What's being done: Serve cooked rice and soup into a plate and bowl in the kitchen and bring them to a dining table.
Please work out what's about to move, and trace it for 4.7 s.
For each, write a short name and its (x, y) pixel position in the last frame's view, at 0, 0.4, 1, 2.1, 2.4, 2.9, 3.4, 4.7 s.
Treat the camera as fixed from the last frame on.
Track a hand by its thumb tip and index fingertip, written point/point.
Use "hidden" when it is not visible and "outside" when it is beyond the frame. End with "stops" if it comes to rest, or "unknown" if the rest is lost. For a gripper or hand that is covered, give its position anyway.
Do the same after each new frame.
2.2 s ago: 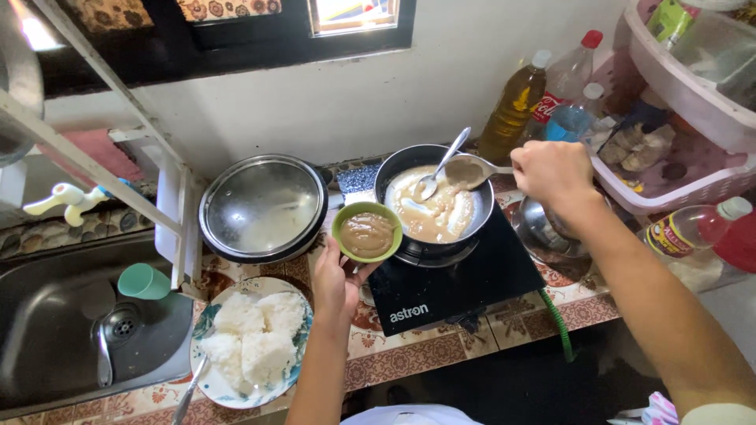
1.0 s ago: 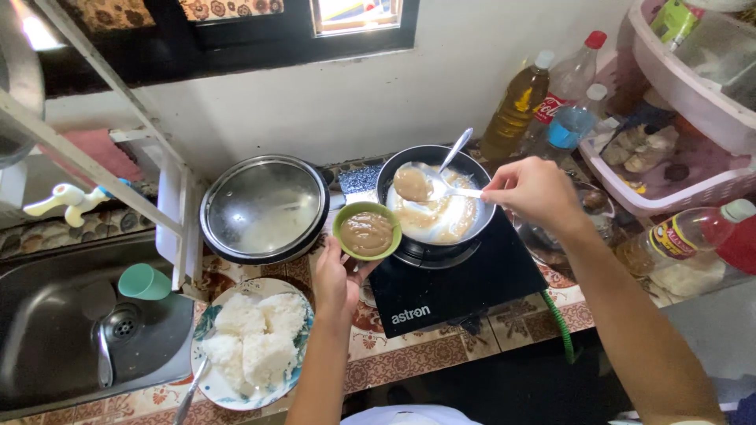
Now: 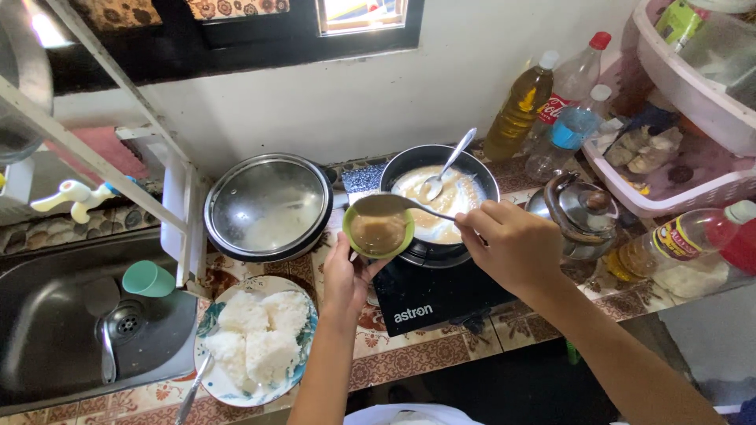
small green bowl: (378, 230) (380, 230) (375, 231) (364, 227) (373, 229) (380, 229) (385, 233) (212, 333)
large metal serving spoon: (402, 205) (445, 183) (489, 201) (421, 187) (399, 207) (422, 198) (464, 217) (480, 210)
left hand: (341, 233)/(363, 226) (342, 234)/(363, 226) (339, 237)/(360, 229) (328, 234)/(347, 226) (335, 232)/(355, 224) (341, 233)/(363, 226) (346, 238)/(366, 230) (162, 359)/(191, 339)
right hand: (459, 221)/(475, 227) (496, 205)/(504, 204) (515, 194)/(520, 195) (466, 212)/(476, 212) (451, 227)/(468, 234) (474, 225)/(477, 225) (498, 219)/(507, 216) (326, 298)/(341, 288)

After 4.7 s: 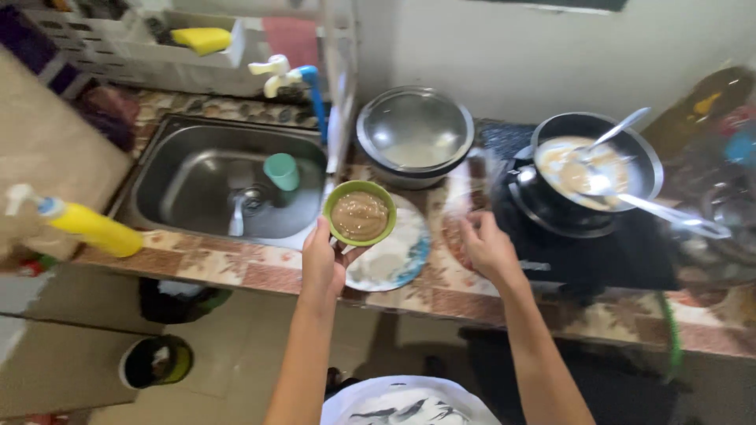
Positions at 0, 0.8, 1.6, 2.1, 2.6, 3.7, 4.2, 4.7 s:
small green bowl: (359, 214) (247, 243) (197, 264) (18, 308) outside outside outside outside
floral plate of rice: (386, 248) (366, 248) (348, 268) (159, 328) outside outside outside outside
left hand: (321, 218)/(340, 213) (201, 248)/(227, 240) (147, 278)/(177, 266) outside/(0, 304) outside outside outside outside
right hand: (461, 219)/(471, 218) (392, 281)/(396, 265) (386, 301)/(379, 297) (229, 360)/(230, 349) outside/(49, 418) outside outside outside

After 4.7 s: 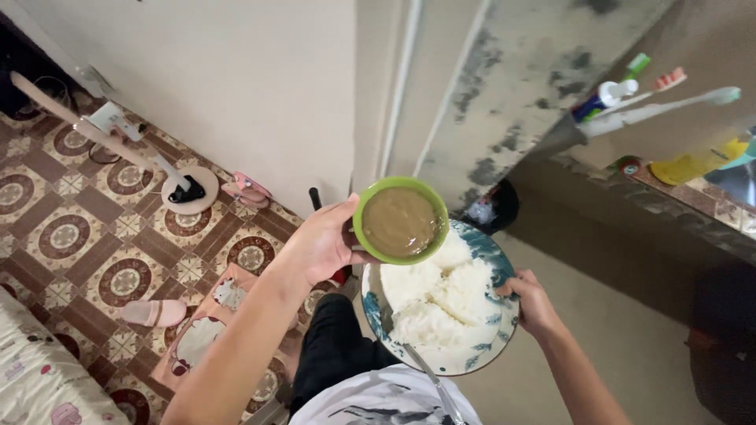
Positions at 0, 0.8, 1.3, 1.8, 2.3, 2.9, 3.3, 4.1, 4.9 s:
small green bowl: (400, 221) (130, 150) (57, 139) (34, 158) outside outside outside outside outside
floral plate of rice: (442, 300) (248, 250) (176, 237) (181, 250) (163, 250) (123, 185) (61, 127) outside outside
left hand: (353, 197)/(380, 208) (80, 119)/(121, 132) outside/(47, 127) outside/(15, 146) outside outside outside outside outside
right hand: (502, 289)/(504, 277) (295, 254)/(306, 247) (219, 245)/(245, 238) (228, 258)/(242, 252) (207, 251)/(220, 246) (159, 180)/(180, 174) (89, 128)/(110, 129) (23, 98)/(35, 100) outside/(8, 84)

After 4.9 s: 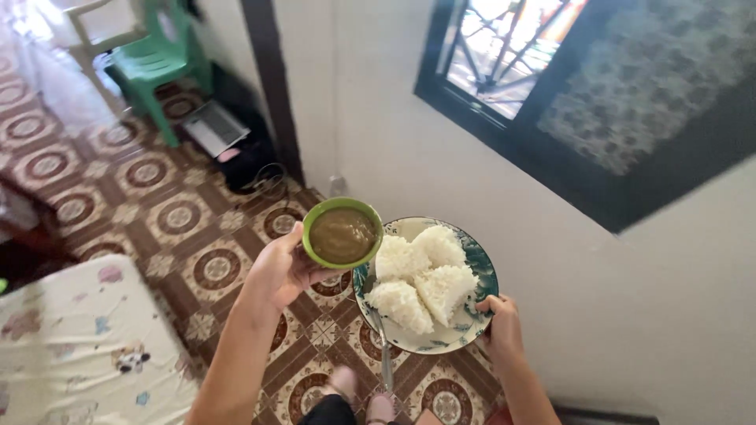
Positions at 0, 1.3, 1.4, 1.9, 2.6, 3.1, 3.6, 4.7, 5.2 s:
small green bowl: (343, 234) outside outside outside outside outside outside outside outside
floral plate of rice: (425, 286) (128, 115) (111, 98) (32, 40) outside outside outside outside outside
left hand: (296, 223)/(324, 229) outside outside outside outside outside outside outside outside
right hand: (480, 301)/(483, 301) (206, 132)/(210, 133) (192, 115)/(197, 115) (116, 64)/(117, 63) outside outside outside outside outside

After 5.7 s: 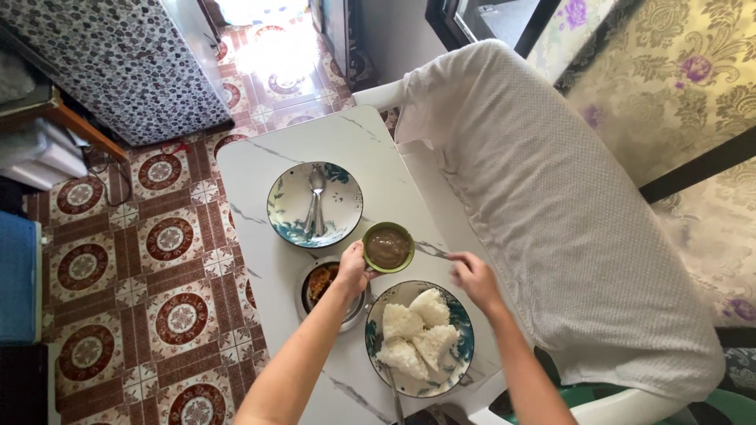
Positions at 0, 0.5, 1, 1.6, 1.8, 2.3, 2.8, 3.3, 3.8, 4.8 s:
empty floral plate: (314, 204) (314, 204) (314, 204) (314, 204) (314, 199) (316, 203) (295, 212) (288, 215) (298, 192) (358, 152)
left hand: (361, 240)/(373, 239) (364, 241)/(370, 238) (361, 252)/(369, 246) (267, 226)/(268, 221) (274, 212)/(268, 208) (276, 207)/(273, 204) (252, 219)/(253, 214) (255, 217)/(241, 213) (262, 186)/(251, 191) (327, 147)/(318, 146)
right hand: (456, 263)/(448, 258) (407, 249)/(405, 252) (408, 246)/(407, 249) (376, 208)/(380, 207) (360, 203)/(370, 193) (359, 217)/(367, 199) (338, 225)/(347, 208) (328, 231)/(344, 227) (346, 213)/(359, 211) (393, 175)/(405, 174)

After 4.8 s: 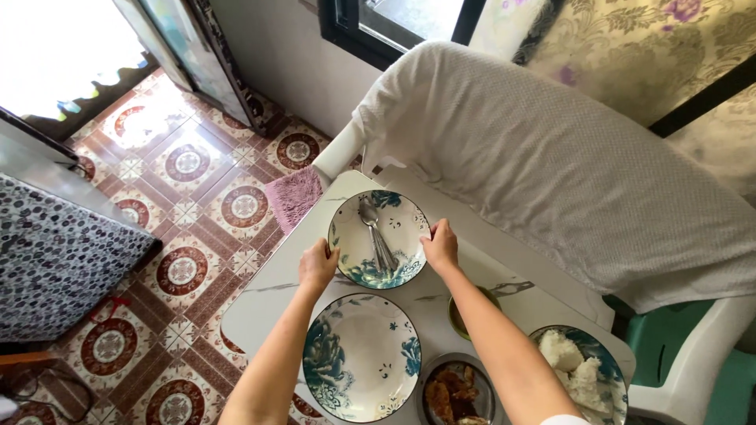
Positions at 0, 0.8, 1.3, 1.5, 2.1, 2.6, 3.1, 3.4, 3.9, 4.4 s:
metal tablespoon: hidden (380, 230) (384, 340) (388, 351) (399, 365) stops
metal tablespoon: hidden hidden hidden hidden hidden (378, 237) (377, 233) (408, 249) (501, 317) (487, 338)
left hand: (337, 249)/(325, 253) (323, 312)/(318, 322) (347, 338)/(339, 342) (355, 346)/(348, 351) (363, 360)/(358, 366) (362, 341)/(357, 344) (347, 348)/(347, 352) (372, 336)/(370, 337) (416, 330)/(409, 329) (404, 351)/(397, 348)
right hand: (421, 237)/(434, 230) (387, 244)/(393, 245) (404, 365)/(409, 362) (406, 377)/(412, 373) (408, 366)/(421, 368) (388, 257)/(396, 255) (389, 252)/(396, 246) (418, 276)/(426, 271) (517, 342)/(523, 338) (482, 358)/(493, 357)

